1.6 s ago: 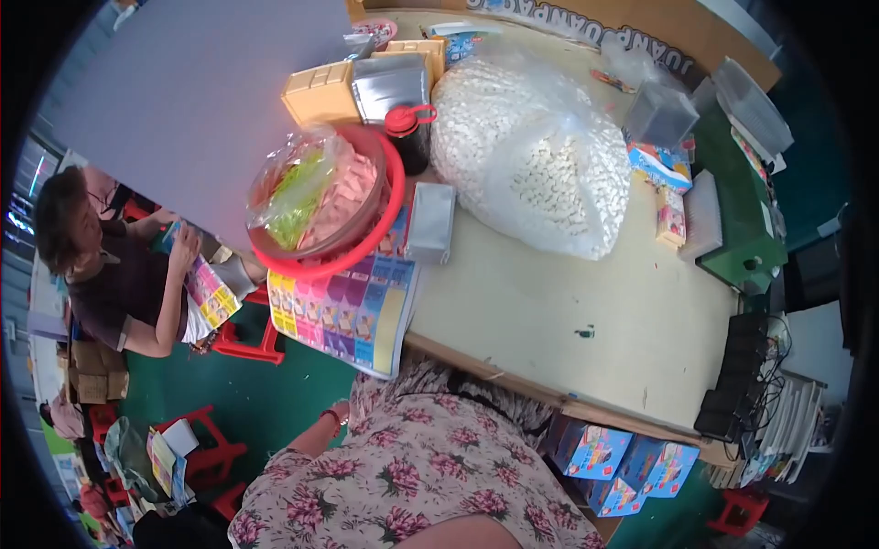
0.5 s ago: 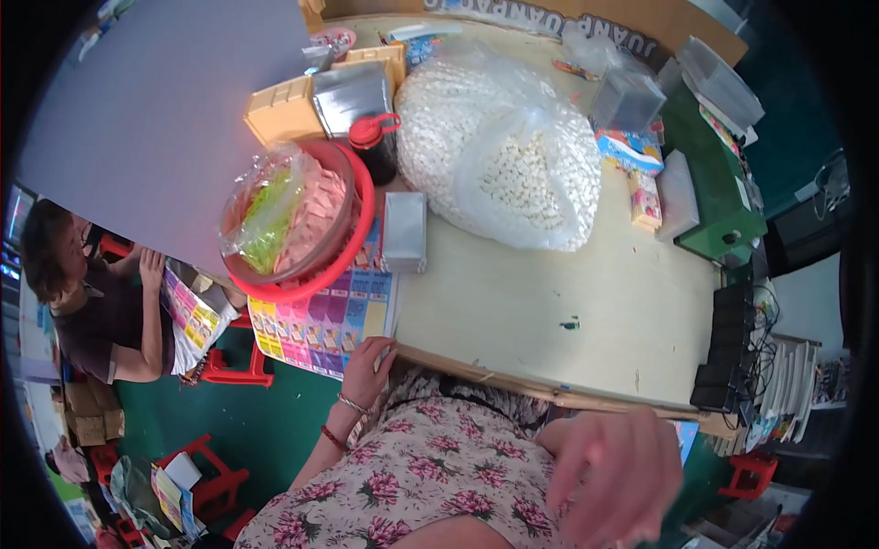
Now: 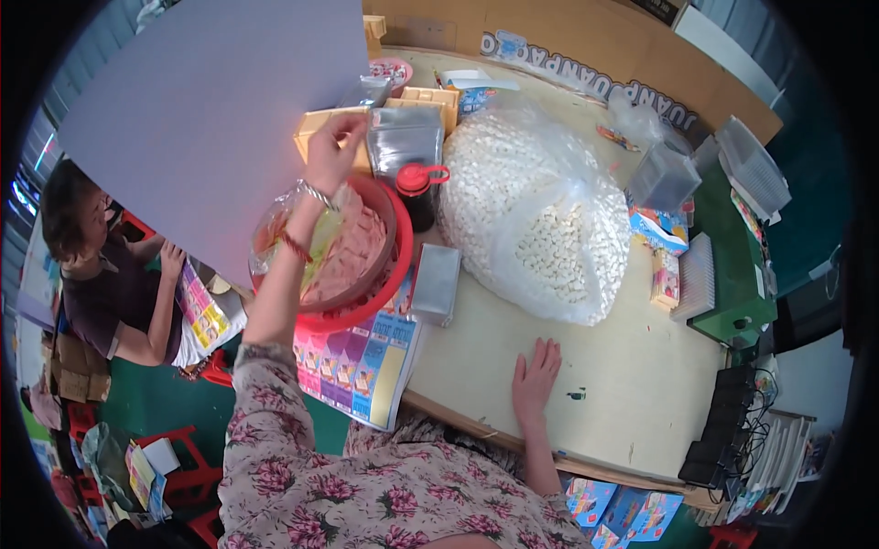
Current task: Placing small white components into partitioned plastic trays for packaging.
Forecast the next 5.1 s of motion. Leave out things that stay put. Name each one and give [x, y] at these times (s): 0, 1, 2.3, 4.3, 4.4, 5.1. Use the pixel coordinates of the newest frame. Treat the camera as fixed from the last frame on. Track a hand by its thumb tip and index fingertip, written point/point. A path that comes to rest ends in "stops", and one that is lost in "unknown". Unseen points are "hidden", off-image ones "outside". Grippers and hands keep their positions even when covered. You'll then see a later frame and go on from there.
beige partitioned plastic tray: hidden hidden hidden [480, 363] [480, 363] [584, 333]
left hand: [367, 129]/[367, 122] [456, 112]/[457, 90] [427, 104]/[448, 85] [475, 373]/[453, 338] [474, 372]/[452, 337] [557, 281]/[554, 256]
right hand: [526, 358]/[543, 342] [517, 367]/[536, 349] [515, 373]/[535, 354] [499, 352]/[504, 358] [499, 352]/[504, 359] [591, 339]/[593, 334]

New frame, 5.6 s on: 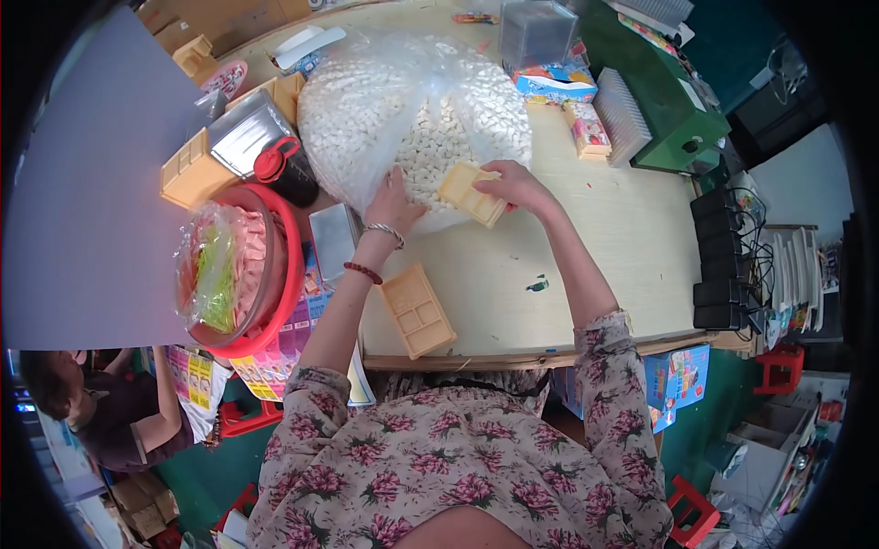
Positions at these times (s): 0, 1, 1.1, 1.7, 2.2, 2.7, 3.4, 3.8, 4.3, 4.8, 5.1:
large clear plastic bag of small white pieces: [415, 126] [413, 123] [412, 121] [398, 122] [405, 126] [410, 122] [409, 130] stops
beige partitioned plastic tray: [474, 194] [472, 182] [478, 183] [442, 159] [414, 155] [474, 148] [456, 173] stops
left hand: [418, 202]/[397, 168] [450, 165]/[438, 140] [454, 177]/[446, 150] [440, 168]/[421, 137] [414, 163]/[408, 138] [452, 157]/[451, 137] [419, 211]/[414, 178] [388, 201]/[382, 179] [381, 192]/[375, 188] [381, 217]/[384, 201] [408, 225]/[409, 212]
right hand: [478, 187]/[487, 175] [485, 157]/[500, 156] [490, 143]/[508, 142] [486, 66]/[478, 74] [520, 132]/[507, 125] [542, 142]/[549, 135] [501, 157]/[506, 145] [519, 154]/[512, 157] [550, 155]/[549, 170] [511, 164]/[521, 162] [506, 179]/[520, 174]

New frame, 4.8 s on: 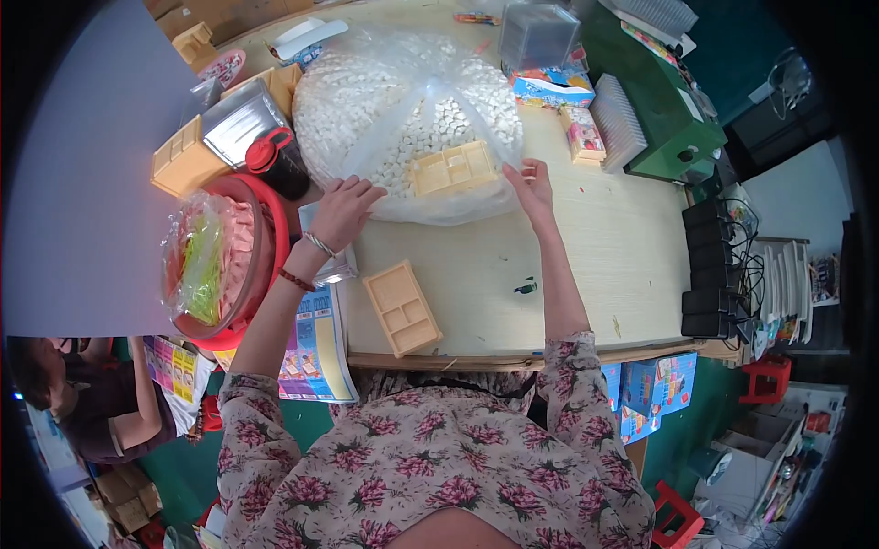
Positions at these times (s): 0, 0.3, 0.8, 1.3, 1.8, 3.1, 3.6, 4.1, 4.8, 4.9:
beige partitioned plastic tray: [453, 169] [453, 169] [453, 169] [453, 169] [453, 169] [492, 141] [515, 166] [522, 163] [488, 155] [490, 155]
left hand: [375, 212]/[378, 196] [401, 222]/[404, 208] [403, 239]/[411, 229] [430, 163]/[431, 163] [440, 194]/[447, 187] [422, 179]/[419, 152] [469, 171]/[464, 132] [482, 159]/[483, 137] [425, 148]/[427, 129] [427, 152]/[428, 133]
right hand: [508, 166]/[517, 164] [502, 180]/[516, 177] [542, 153]/[542, 157] [558, 122]/[548, 132] [541, 149]/[528, 156] [516, 144]/[521, 130] [527, 178]/[529, 165] [530, 177]/[535, 166] [507, 168]/[511, 160] [508, 168]/[512, 160]

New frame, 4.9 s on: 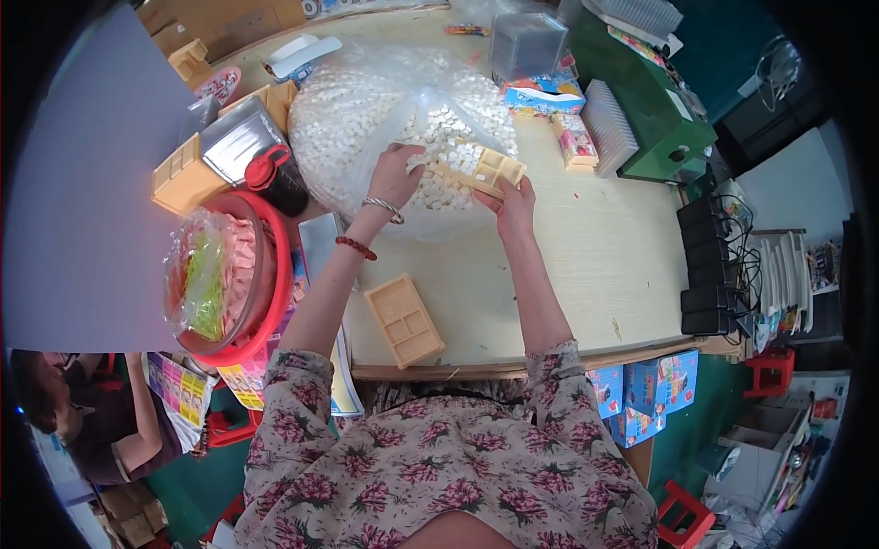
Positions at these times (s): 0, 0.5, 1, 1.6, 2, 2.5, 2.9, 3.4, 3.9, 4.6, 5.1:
beige partitioned plastic tray: [481, 167] [475, 165] [566, 201] [578, 207] [575, 209] [572, 205] [573, 215] stops
beige partitioned plastic tray: hidden hidden hidden hidden hidden hidden hidden [402, 319] [401, 316] [476, 237] [498, 195]
left hand: [420, 166]/[419, 147] [420, 177]/[419, 159] [407, 188]/[409, 171] [408, 199]/[410, 181] [397, 199]/[400, 184] [383, 217]/[387, 202] [382, 227]/[386, 211] [362, 226]/[366, 212] [378, 227]/[381, 213] [412, 200]/[412, 187] [455, 193]/[446, 150]
right hand: [500, 178]/[503, 170] [502, 177]/[500, 169] [581, 215]/[582, 209] [593, 222]/[604, 226] [590, 230]/[602, 237] [578, 213]/[582, 214] [542, 181]/[546, 182] [425, 325]/[439, 317] [437, 329]/[447, 328] [518, 249]/[523, 248] [532, 179]/[531, 179]

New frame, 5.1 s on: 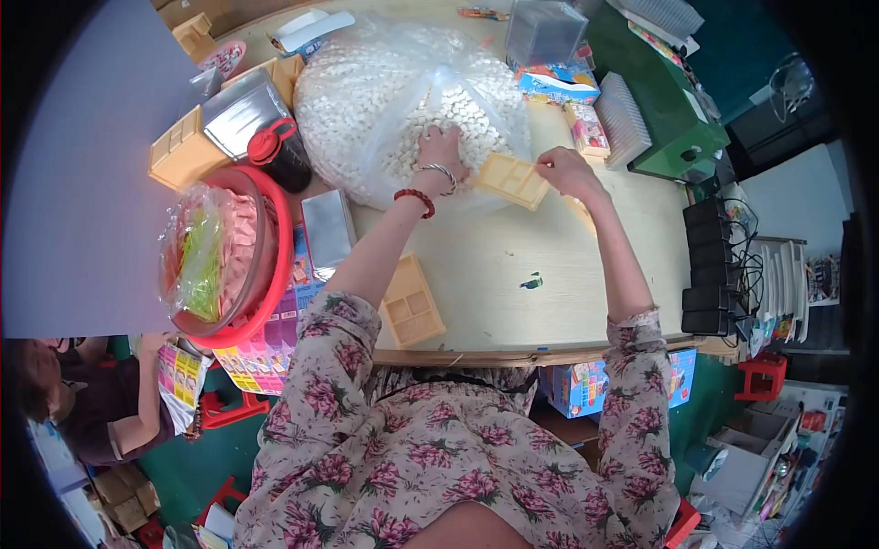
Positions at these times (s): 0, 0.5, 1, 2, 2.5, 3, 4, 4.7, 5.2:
beige partitioned plastic tray: [512, 180] [504, 176] [497, 174] [488, 171] [476, 175] [464, 171] [475, 184] stops
left hand: [468, 175]/[461, 131] [481, 159]/[489, 142] [448, 120]/[453, 113] [440, 176]/[437, 168] [440, 136]/[438, 135] [437, 127]/[441, 125] [450, 154]/[447, 149] [427, 160]/[425, 155] [434, 154]/[431, 150]
right hand: [548, 167]/[547, 166] [535, 167]/[533, 173] [530, 174]/[526, 175] [521, 175]/[517, 176] [511, 177]/[508, 176] [498, 176]/[494, 177] [506, 188]/[503, 188] [519, 193]/[516, 191] [516, 193]/[514, 190]

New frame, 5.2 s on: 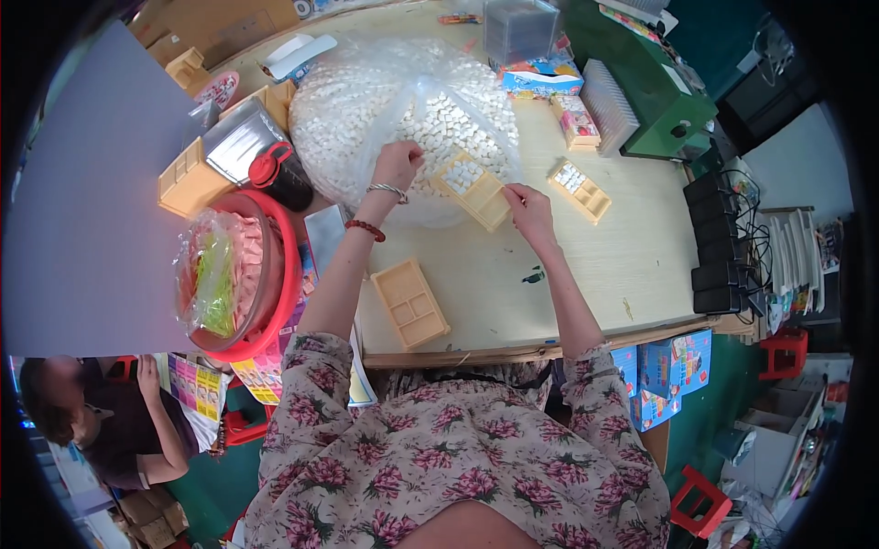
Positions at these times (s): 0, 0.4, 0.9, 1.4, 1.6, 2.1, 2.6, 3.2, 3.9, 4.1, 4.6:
beige partitioned plastic tray: [580, 191] [580, 191] [580, 191] [580, 191] [580, 191] [582, 188] [599, 206] [659, 206] [640, 194] stops
beige partitioned plastic tray: [472, 188] [458, 191] [474, 187] [553, 223] [567, 234] [553, 210] [565, 214] [632, 196] [614, 193] stops
left hand: [424, 162]/[421, 158] [436, 159]/[439, 150] [414, 164]/[415, 157] [411, 172]/[411, 166] [427, 173]/[428, 167] [423, 172]/[423, 167] [423, 169]/[423, 165] [415, 166]/[415, 161] stops
right hand: [507, 191]/[506, 188] [494, 191]/[491, 189] [507, 191]/[504, 189] [580, 233]/[575, 231] [587, 241]/[585, 240] [576, 216]/[585, 209] [586, 227]/[592, 224] [643, 218]/[646, 217] [631, 213]/[635, 202] [623, 205]/[631, 196] [433, 313]/[451, 309]

